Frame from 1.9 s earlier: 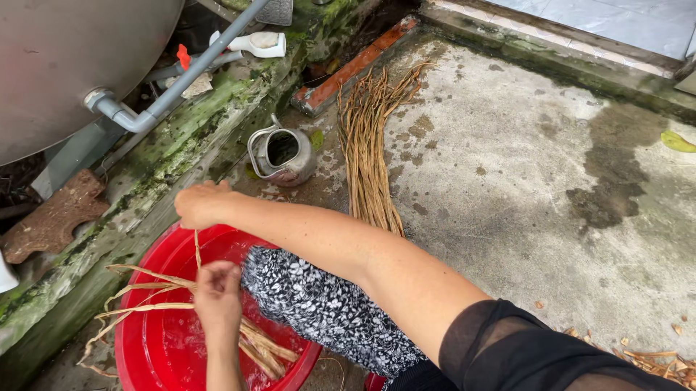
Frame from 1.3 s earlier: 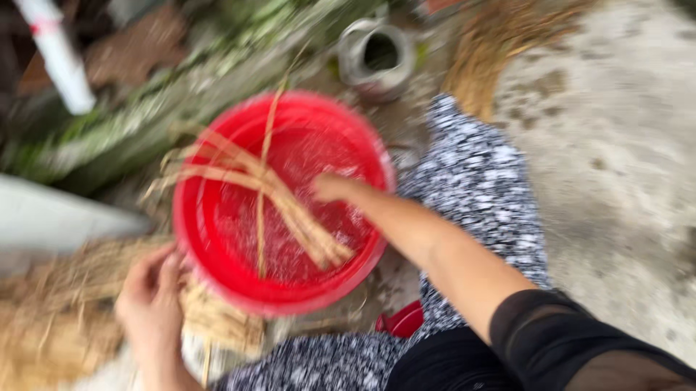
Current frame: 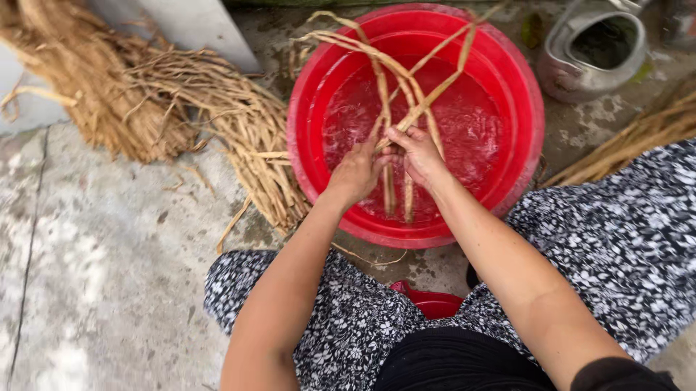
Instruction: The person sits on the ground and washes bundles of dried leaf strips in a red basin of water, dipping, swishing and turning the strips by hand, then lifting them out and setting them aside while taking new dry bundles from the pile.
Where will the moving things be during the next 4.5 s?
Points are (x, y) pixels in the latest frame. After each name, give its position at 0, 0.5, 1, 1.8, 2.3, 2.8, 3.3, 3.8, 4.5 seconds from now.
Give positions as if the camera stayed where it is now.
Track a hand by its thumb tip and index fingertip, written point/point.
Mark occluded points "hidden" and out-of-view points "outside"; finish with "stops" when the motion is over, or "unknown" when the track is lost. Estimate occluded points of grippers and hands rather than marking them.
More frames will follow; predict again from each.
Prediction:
bunch of dried leaf strips: (424, 105) (424, 147) (377, 128) (346, 90) (386, 141) (337, 132) (316, 92) (339, 105) (371, 136)
left hand: (384, 157)/(373, 138) (378, 194)/(378, 206) (346, 181)/(340, 192) (315, 181)/(325, 161) (383, 200)/(378, 215) (229, 160)/(246, 161) (308, 155)/(322, 154) (341, 148)/(344, 139) (320, 155)/(319, 169)
right hand: (392, 130)/(388, 133) (435, 120)/(428, 126) (384, 132)/(365, 151) (449, 139)/(455, 143) (382, 157)/(377, 171) (499, 126)/(474, 133) (432, 161)/(432, 168) (362, 139)/(358, 141) (430, 106)/(420, 113)

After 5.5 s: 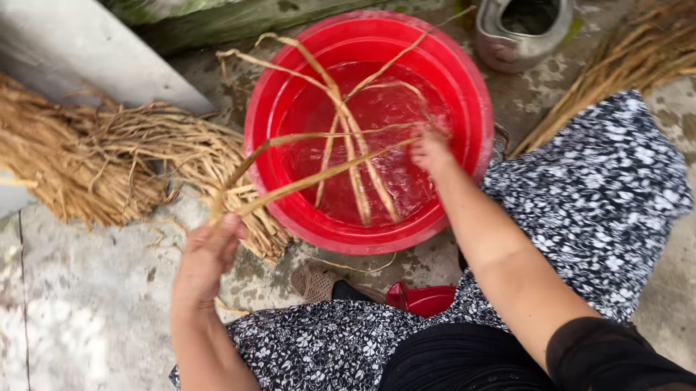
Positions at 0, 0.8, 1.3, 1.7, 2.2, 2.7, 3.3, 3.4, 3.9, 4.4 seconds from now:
bunch of dried leaf strips: (310, 163) (269, 137) (310, 142) (329, 159) (292, 150) (317, 173) (204, 143) (231, 139) (316, 142) (348, 145)
left hand: (231, 217)/(241, 236) (294, 189)/(290, 187) (323, 187)/(329, 194) (335, 213)/(337, 229) (274, 213)/(284, 222) (306, 223)/(310, 244) (233, 193)/(241, 182) (260, 188)/(264, 182) (321, 192)/(317, 195) (345, 204)/(345, 222)
right hand: (416, 116)/(411, 132) (395, 157)/(398, 156) (329, 167)/(327, 169) (376, 144)/(369, 154) (383, 122)/(356, 141) (400, 139)/(392, 137) (345, 189)/(345, 187) (361, 180)/(362, 177) (349, 160)/(349, 169) (375, 141)/(373, 151)

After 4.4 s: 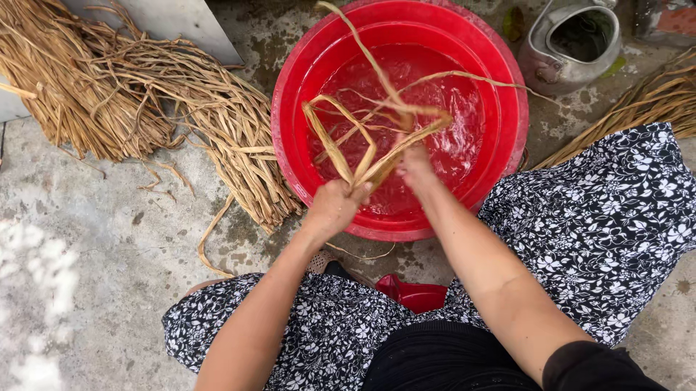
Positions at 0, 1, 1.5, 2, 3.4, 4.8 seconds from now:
bunch of dried leaf strips: (375, 130) (368, 132) (273, 111) (247, 103) (340, 88) (319, 121)
left hand: (365, 184)/(359, 202) (366, 193)/(363, 209) (205, 142)/(212, 130) (158, 128)/(161, 111) (361, 136)/(358, 138) (297, 178)/(305, 182)
right hand: (399, 133)/(395, 141) (373, 136)/(364, 134) (462, 86)/(456, 84) (404, 131)/(417, 101) (385, 154)/(386, 157) (409, 119)/(381, 136)

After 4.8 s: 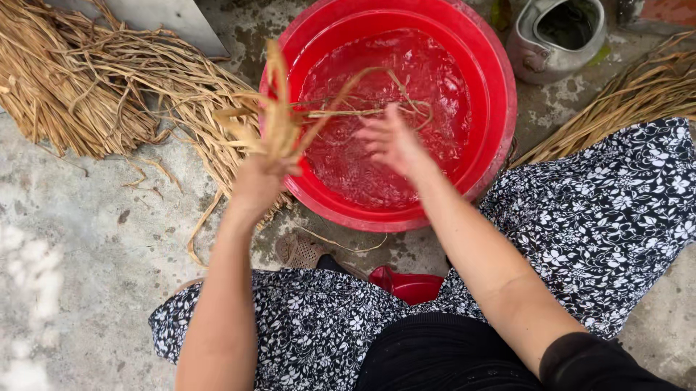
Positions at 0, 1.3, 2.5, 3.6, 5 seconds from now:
bunch of dried leaf strips: (304, 109) (347, 130) (380, 116) (329, 104) (344, 101)
left hand: (285, 167)/(292, 171) (368, 203)/(362, 219) (376, 216)/(370, 239) (336, 184)/(336, 187) (343, 174)/(348, 172)
right hand: (395, 107)/(368, 125) (340, 148)/(333, 151) (368, 130)/(360, 129) (340, 152)/(334, 163) (383, 120)/(368, 133)

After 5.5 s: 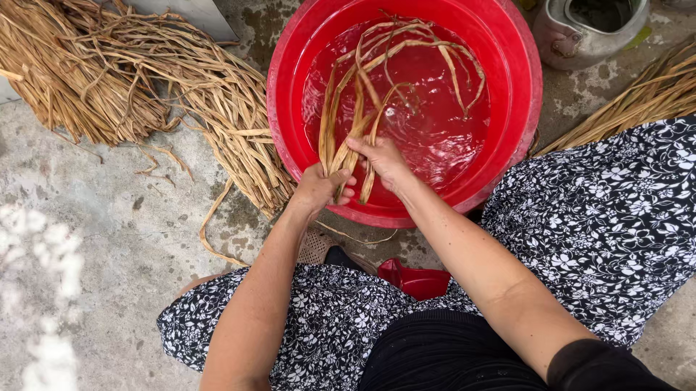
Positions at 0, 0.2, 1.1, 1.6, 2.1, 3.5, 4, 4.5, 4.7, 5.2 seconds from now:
bunch of dried leaf strips: (350, 103) (345, 104) (366, 112) (351, 97) (348, 104) (374, 100) (366, 102) (365, 108) (361, 104) (406, 108)
left hand: (346, 168)/(348, 170) (337, 158)/(341, 167) (357, 172)/(357, 178) (344, 156)/(351, 166) (344, 161)/(351, 168) (340, 160)/(332, 163) (333, 158)/(327, 158) (342, 163)/(346, 167) (343, 161)/(342, 175) (338, 174)/(341, 177)
right hand: (347, 141)/(349, 149) (338, 148)/(339, 153) (394, 112)/(383, 125) (357, 135)/(354, 145) (350, 140)/(350, 145) (350, 142)/(351, 146) (344, 141)/(345, 143) (350, 142)/(350, 146) (346, 147)/(346, 152) (418, 105)/(411, 115)

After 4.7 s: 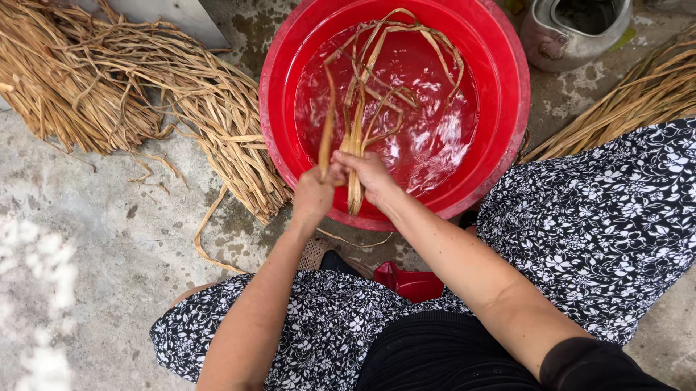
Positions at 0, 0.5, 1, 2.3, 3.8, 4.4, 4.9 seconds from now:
bunch of dried leaf strips: (355, 109) (400, 112) (376, 111) (413, 96) (428, 48) (412, 130) (374, 61)
left hand: (338, 166)/(337, 179) (333, 178)/(336, 181) (345, 180)/(339, 185) (349, 177)/(343, 169) (380, 89)/(381, 103) (315, 102)/(320, 99) (332, 126)/(338, 135)
right hand: (341, 152)/(340, 156) (411, 108)/(404, 118) (344, 148)/(344, 152) (390, 157)/(393, 152) (515, 89)/(521, 92) (500, 143)/(506, 142) (424, 141)/(430, 134)

